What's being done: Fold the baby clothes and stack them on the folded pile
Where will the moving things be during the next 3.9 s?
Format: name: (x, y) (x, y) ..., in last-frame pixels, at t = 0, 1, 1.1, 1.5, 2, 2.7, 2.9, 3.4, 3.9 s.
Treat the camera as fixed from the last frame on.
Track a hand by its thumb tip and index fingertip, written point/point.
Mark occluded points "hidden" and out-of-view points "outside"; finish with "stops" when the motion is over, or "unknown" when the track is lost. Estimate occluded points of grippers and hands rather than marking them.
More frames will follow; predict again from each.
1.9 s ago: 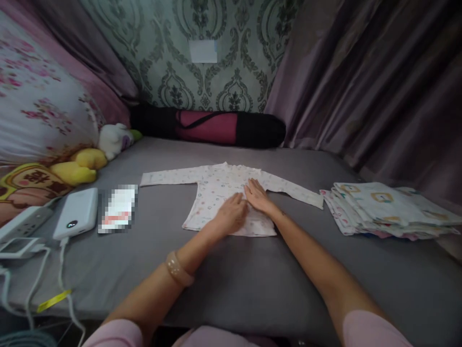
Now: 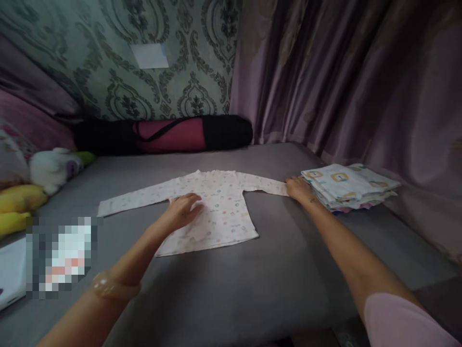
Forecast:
left hand: (202, 206)/(203, 201) (242, 192)/(239, 175) (243, 192)/(239, 173) (244, 192)/(238, 174) (193, 165)/(204, 173) (191, 179)/(191, 177) (189, 178)/(187, 175) (184, 181)/(185, 175) (181, 186)/(183, 180)
right hand: (288, 185)/(285, 185) (277, 154)/(279, 150) unknown

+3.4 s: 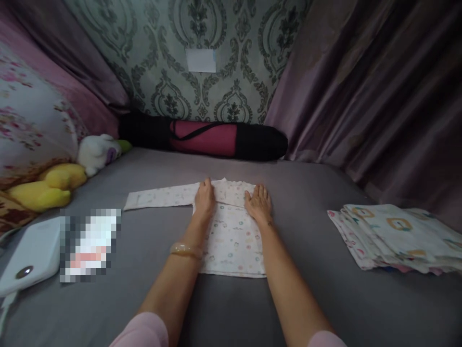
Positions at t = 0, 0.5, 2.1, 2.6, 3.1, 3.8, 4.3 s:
left hand: (210, 188)/(210, 182) (205, 193)/(208, 187) (189, 152)/(188, 151) (206, 178)/(210, 176) (219, 191)/(213, 183) (221, 193)/(215, 186) (218, 192)/(209, 184)
right hand: (247, 192)/(258, 186) (249, 188)/(257, 183) (214, 192)/(210, 188) (258, 181)/(238, 181) (284, 182)/(261, 178) (223, 196)/(226, 187) (235, 194)/(247, 187)

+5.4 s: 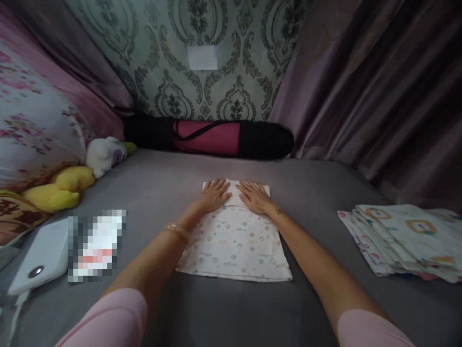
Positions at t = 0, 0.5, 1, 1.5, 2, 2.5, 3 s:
white patterned long-sleeve baby shirt: (235, 229) (235, 229) (235, 229) (235, 234) (235, 240) (238, 278) (238, 236)
left hand: (230, 194)/(229, 183) (221, 201)/(221, 189) (198, 223)/(191, 214) (191, 255)/(179, 260) (185, 272)/(194, 247) (162, 318)/(184, 299) (194, 218)/(191, 225)
right hand: (241, 196)/(236, 186) (252, 198)/(248, 188) (280, 225)/(276, 212) (282, 263)/(276, 249) (293, 270)/(278, 259) (321, 332)/(295, 322) (287, 227)/(280, 225)

